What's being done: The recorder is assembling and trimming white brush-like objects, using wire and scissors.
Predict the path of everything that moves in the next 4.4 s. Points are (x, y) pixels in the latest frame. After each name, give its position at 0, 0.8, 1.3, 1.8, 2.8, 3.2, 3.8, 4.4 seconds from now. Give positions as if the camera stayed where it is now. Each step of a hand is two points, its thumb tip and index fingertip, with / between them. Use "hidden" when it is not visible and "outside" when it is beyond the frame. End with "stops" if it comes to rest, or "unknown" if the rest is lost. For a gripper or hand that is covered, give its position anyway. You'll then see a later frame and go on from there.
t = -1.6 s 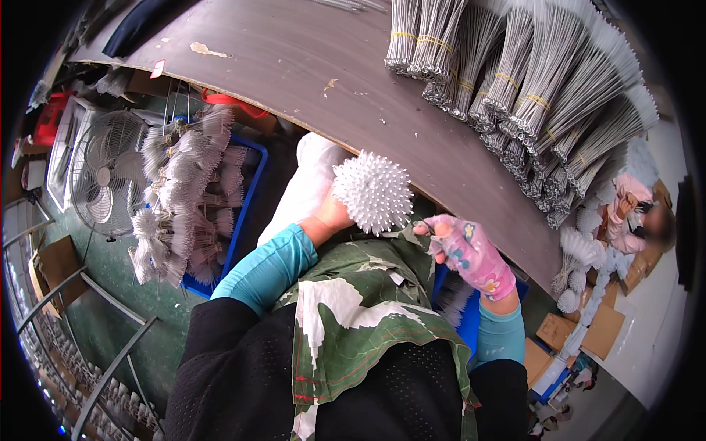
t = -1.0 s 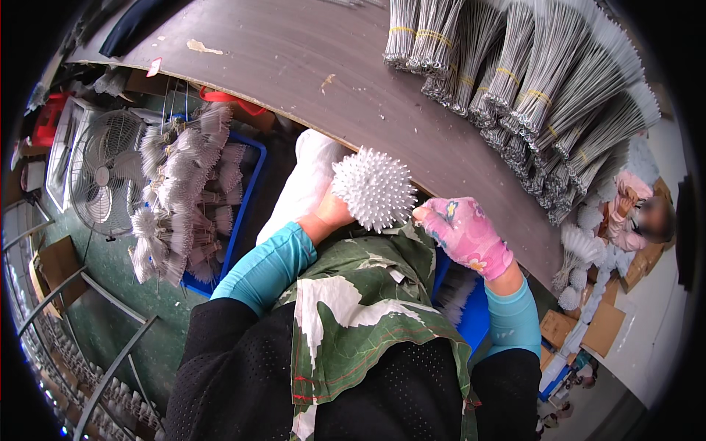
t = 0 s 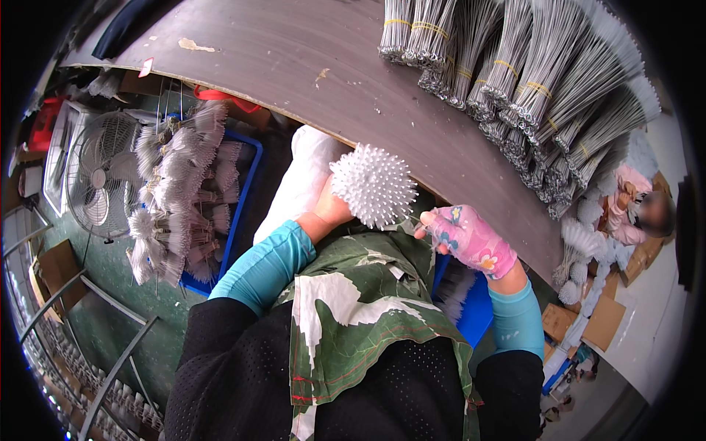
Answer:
bundle of white wire brushes: (373, 187) hidden hidden (373, 189) (388, 186) stops
right hand: (424, 217)/(426, 239) (420, 221)/(410, 244) (427, 216)/(422, 243) (422, 215)/(432, 233) (418, 230)/(433, 226) (404, 218)/(425, 214) (418, 219)/(403, 210) (416, 227)/(436, 234)

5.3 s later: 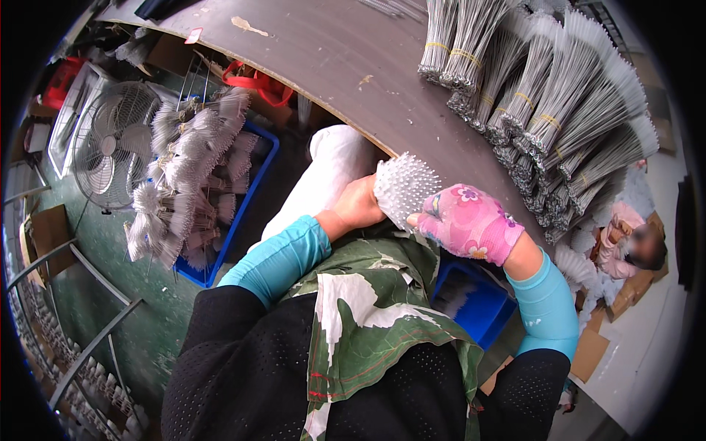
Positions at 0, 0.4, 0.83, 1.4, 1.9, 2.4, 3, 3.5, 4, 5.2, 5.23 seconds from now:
bundle of white wire brushes: (404, 191) (407, 193) (422, 191) (388, 192) (389, 191) (388, 191) (396, 191) stops
small blue-handled snips: (467, 216) (483, 211) (454, 220) (436, 218) (436, 226) (435, 228) (439, 202) (442, 211) (438, 215) stops
left hand: (396, 203)/(401, 185) (404, 205)/(413, 182) (414, 229)/(417, 165) (384, 184)/(397, 175) (388, 185)/(396, 172) (389, 196)/(395, 178) (390, 202)/(395, 185) unknown
right hand: (417, 220)/(439, 220) (475, 210)/(468, 196) (413, 234)/(461, 171) (411, 239)/(449, 180) (448, 220)/(433, 235) (442, 218)/(431, 234) (440, 206)/(463, 209) (442, 208)/(463, 226) (437, 205)/(447, 232) (442, 208)/(440, 234) (442, 208)/(439, 234)

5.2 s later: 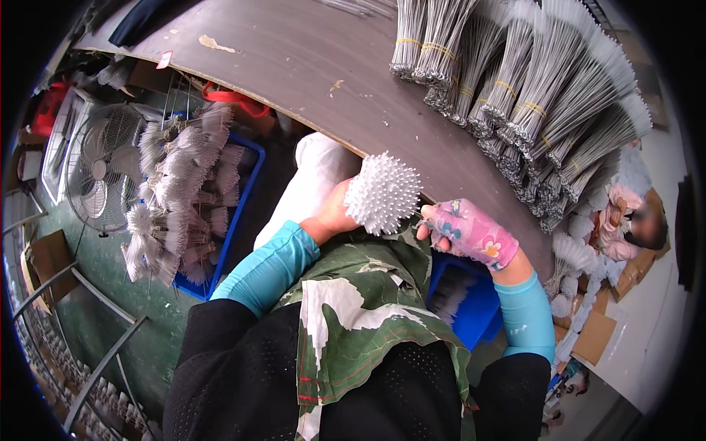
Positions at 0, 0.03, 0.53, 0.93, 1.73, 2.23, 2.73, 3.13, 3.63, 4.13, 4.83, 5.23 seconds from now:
bundle of white wire brushes: (383, 194) (383, 194) (382, 195) (388, 195) (381, 197) (377, 193) (377, 191) (377, 198) (376, 199) (384, 190) (383, 175) (383, 175)
small blue-handled snips: (422, 220) (423, 221) (421, 222) (454, 208) (423, 216) (453, 210) (439, 209) (436, 218) (436, 221) (449, 200) (445, 194) (451, 190)
left hand: (379, 201)/(383, 183) (379, 202)/(382, 183) (380, 204)/(382, 183) (387, 210)/(394, 187) (381, 206)/(388, 180) (377, 190)/(390, 172) (379, 198)/(391, 176) (371, 184)/(388, 176) (370, 186)/(386, 175) (385, 200)/(402, 175) (389, 211)/(387, 162) (389, 214)/(391, 166)
right hand: (425, 210)/(425, 236) (425, 210)/(424, 236) (426, 210)/(424, 239) (437, 215)/(432, 194) (384, 232)/(424, 180) (433, 215)/(435, 194) (442, 206)/(429, 205) (442, 202)/(427, 227) (444, 203)/(426, 231) (424, 227)/(434, 176) (419, 212)/(430, 162) (425, 199)/(436, 173)

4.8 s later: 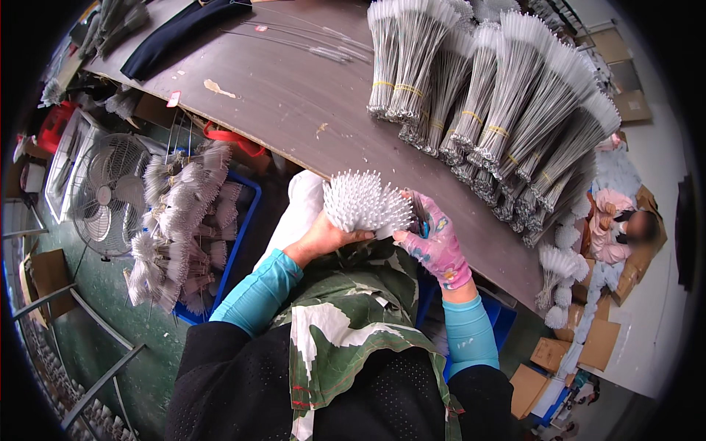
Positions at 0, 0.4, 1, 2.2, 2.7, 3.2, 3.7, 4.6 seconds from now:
bundle of white wire brushes: (365, 206) (367, 207) (372, 215) (399, 203) (371, 204) (376, 200) (364, 193) (352, 195)
small blue-handled snips: (420, 218) (426, 214) (414, 208) hidden (493, 194) (485, 190) (478, 186) (446, 116)
thin white-tipped wire brush: hidden hidden hidden (439, 208) (451, 209) (432, 134) hidden hidden
left hand: (374, 238)/(370, 195) (374, 241)/(374, 199) (375, 243)/(375, 214) (400, 239)/(399, 212) (395, 231)/(393, 202) (376, 213)/(383, 217) (359, 210)/(358, 198) (358, 210)/(359, 207)
right hand: (397, 236)/(406, 191) (402, 224)/(411, 200) (408, 209)/(407, 205) (463, 179)/(457, 174) (516, 160)/(509, 154) (439, 100)/(438, 97) (492, 135)/(470, 133) (457, 68)/(450, 68)

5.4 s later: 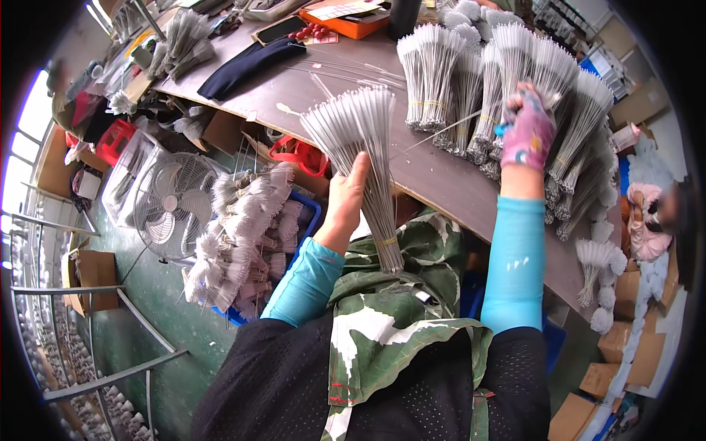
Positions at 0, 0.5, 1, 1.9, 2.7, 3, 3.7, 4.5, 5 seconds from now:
bundle of white wire brushes: (362, 171) (338, 178) (324, 162) (424, 218) (442, 212) (451, 214) (424, 237) (425, 232) (427, 229)
small blue-handled snips: (504, 121) (546, 177) (411, 110) (426, 141) (505, 221) (507, 227) (475, 228) (479, 235) (480, 235)
thin white-tipped wire brush: (463, 120) (477, 157) (372, 75) hidden hidden hidden hidden hidden hidden
left hand: (363, 158)/(372, 161) (326, 168)/(350, 172) (327, 167)/(339, 176) (429, 226)/(436, 221) (443, 237)/(449, 224) (449, 240)/(456, 225) (422, 227)/(433, 222) (421, 231)/(429, 217) (424, 237)/(431, 219)
right hand: (523, 88)/(523, 83) (569, 145)/(578, 139) (409, 81)/(410, 82) (408, 145)/(411, 144) (479, 219)/(494, 199) (492, 224)/(508, 209) (455, 239)/(465, 209) (483, 230)/(477, 216) (461, 242)/(471, 214)

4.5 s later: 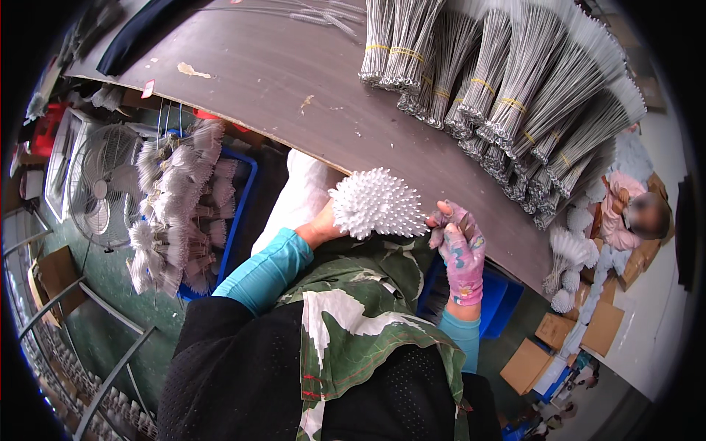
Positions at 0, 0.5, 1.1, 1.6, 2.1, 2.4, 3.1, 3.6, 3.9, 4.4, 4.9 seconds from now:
bundle of white wire brushes: (376, 205) (378, 204) (418, 205) (411, 199) (413, 207) (417, 211) (417, 208) (398, 195) (418, 214) (394, 203) (396, 202)
small blue-handled snips: (443, 232) (445, 238) (492, 227) (494, 213) (490, 234) (488, 241) (492, 248) (495, 254) (492, 244) (485, 227) (480, 217)
left hand: (370, 205)/(381, 185) (374, 213)/(383, 190) (415, 234)/(420, 211) (414, 226)/(424, 198) (414, 226)/(422, 206) (417, 234)/(425, 212) (414, 229)/(422, 211) (405, 219)/(407, 211) (415, 238)/(422, 224) (396, 217)/(407, 205) (401, 218)/(409, 205)
right hand: (449, 226)/(443, 204) (420, 243)/(436, 209) (475, 216)/(489, 208) (463, 205)/(479, 201) (468, 221)/(487, 218) (472, 220)/(485, 212) (473, 238)/(477, 229) (471, 259)/(479, 240) (509, 179)/(495, 153) (453, 231)/(468, 219) (456, 217)/(463, 204)

